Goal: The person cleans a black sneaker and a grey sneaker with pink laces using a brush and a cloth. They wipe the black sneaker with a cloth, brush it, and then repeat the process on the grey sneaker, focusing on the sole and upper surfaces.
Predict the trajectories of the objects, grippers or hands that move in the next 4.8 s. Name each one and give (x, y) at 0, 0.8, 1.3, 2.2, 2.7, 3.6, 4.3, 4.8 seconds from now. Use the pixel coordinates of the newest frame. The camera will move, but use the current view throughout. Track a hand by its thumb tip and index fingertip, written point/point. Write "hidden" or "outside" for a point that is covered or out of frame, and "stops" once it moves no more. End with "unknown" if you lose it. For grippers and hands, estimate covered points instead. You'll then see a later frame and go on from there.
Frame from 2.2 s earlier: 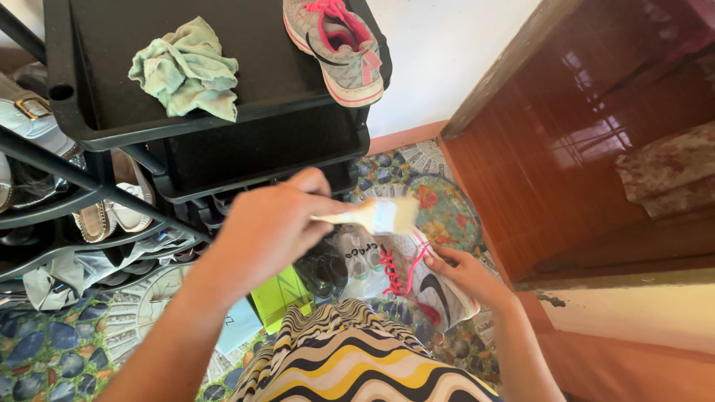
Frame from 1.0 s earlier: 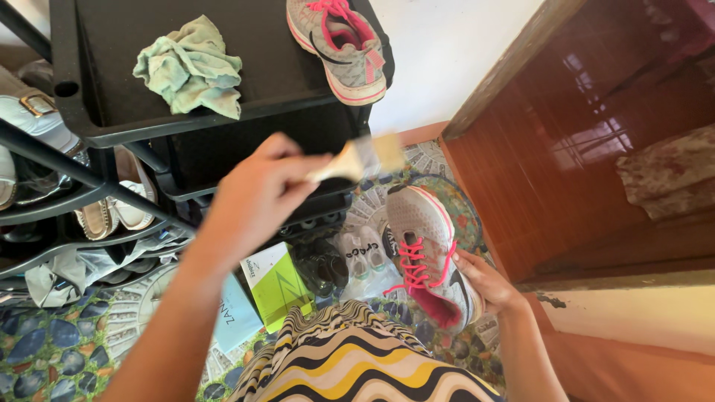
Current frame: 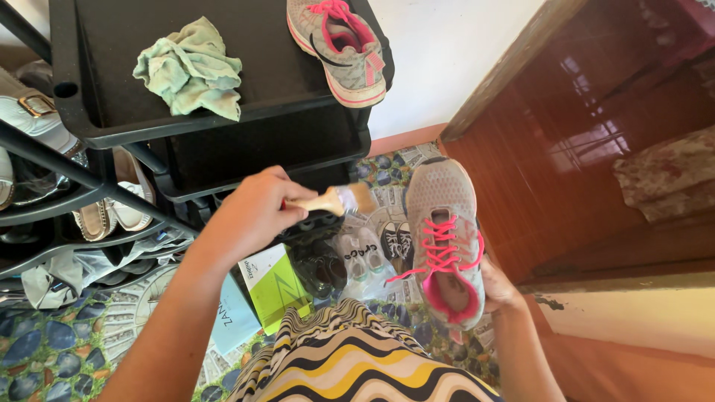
grey sneaker with pink laces: (444, 242) (445, 237) (439, 232) (446, 197) (430, 196) (428, 188) (399, 201) (400, 224)
wooden-handled paintbrush: (330, 201) (377, 191) (362, 212) (340, 229) (371, 142) (403, 264) (376, 254) (370, 177)
left hand: (308, 213)/(322, 191) (332, 220)/(346, 195) (327, 236)/(344, 213) (295, 234)/(316, 209) (346, 175)/(352, 150) (355, 291)/(385, 262) (352, 255)/(372, 250) (337, 186)/(358, 174)
right hand: (464, 252)/(441, 246) (463, 246)/(443, 238) (461, 237)/(436, 234) (465, 191)/(423, 181) (442, 190)/(405, 185) (446, 186)/(412, 185) (426, 199)/(410, 198) (421, 219)/(398, 222)

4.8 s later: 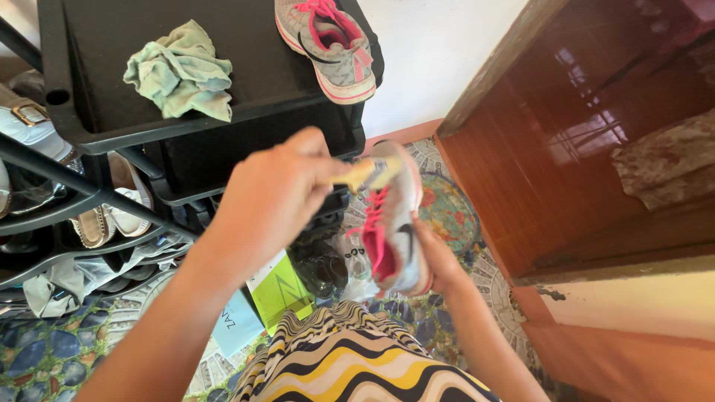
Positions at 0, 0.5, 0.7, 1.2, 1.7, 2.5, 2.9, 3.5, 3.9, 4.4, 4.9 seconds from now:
grey sneaker with pink laces: (394, 221) (403, 215) (404, 222) (405, 221) (408, 220) (378, 212) (361, 201) (374, 203) (376, 219) (390, 221) (419, 245)
wooden-handled paintbrush: (360, 175) (380, 233) (349, 201) (241, 53) (259, 63) stops
light green cloth: (181, 73) (181, 73) (181, 73) (181, 73) (181, 73) (327, 247) (340, 249) (342, 266) (358, 280) (355, 250) (400, 259)
left hand: (327, 186)/(347, 172) (344, 245)/(374, 227) (316, 212)/(325, 190) (234, 72)/(222, 58) (251, 76)/(235, 62) (332, 241)/(334, 225) (348, 251)/(347, 250) (357, 250)/(366, 237) (366, 287)/(370, 278) (371, 258)/(374, 246) (397, 293)/(412, 266)
right hand: (415, 215)/(393, 220) (425, 215)/(387, 226) (427, 216)/(390, 222) (435, 221)/(398, 227) (437, 220)/(403, 224) (399, 213)/(368, 216) (382, 205)/(353, 214) (397, 216)/(373, 218) (399, 213)/(382, 214) (408, 221)/(382, 225) (437, 246)/(406, 256)

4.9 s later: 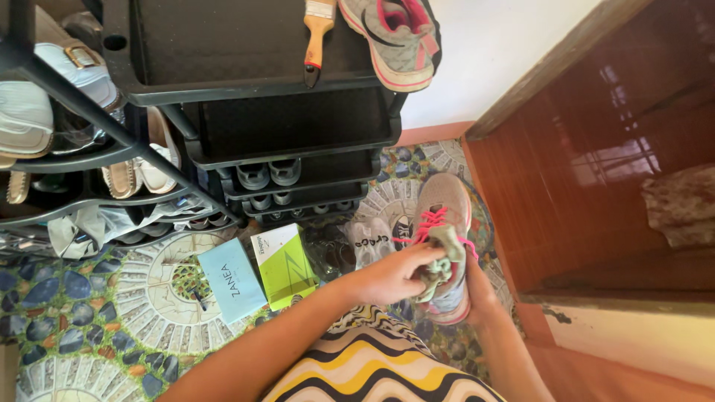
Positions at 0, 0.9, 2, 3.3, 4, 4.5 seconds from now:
grey sneaker with pink laces: (445, 246) (447, 266) (465, 255) (449, 235) (461, 243) (471, 261)
light green cloth: (440, 259) (435, 261) hidden hidden (443, 270) (470, 292)
left hand: (422, 291)/(441, 267) (429, 273)/(426, 269) (445, 277)/(446, 271) (426, 259)/(428, 238) (448, 269)/(440, 269) (470, 308)/(471, 283)
right hand: (464, 250)/(429, 255) (462, 262)/(429, 266) (485, 252)/(454, 256) (464, 232)/(433, 235) (480, 249)/(449, 249) (504, 262)/(463, 275)

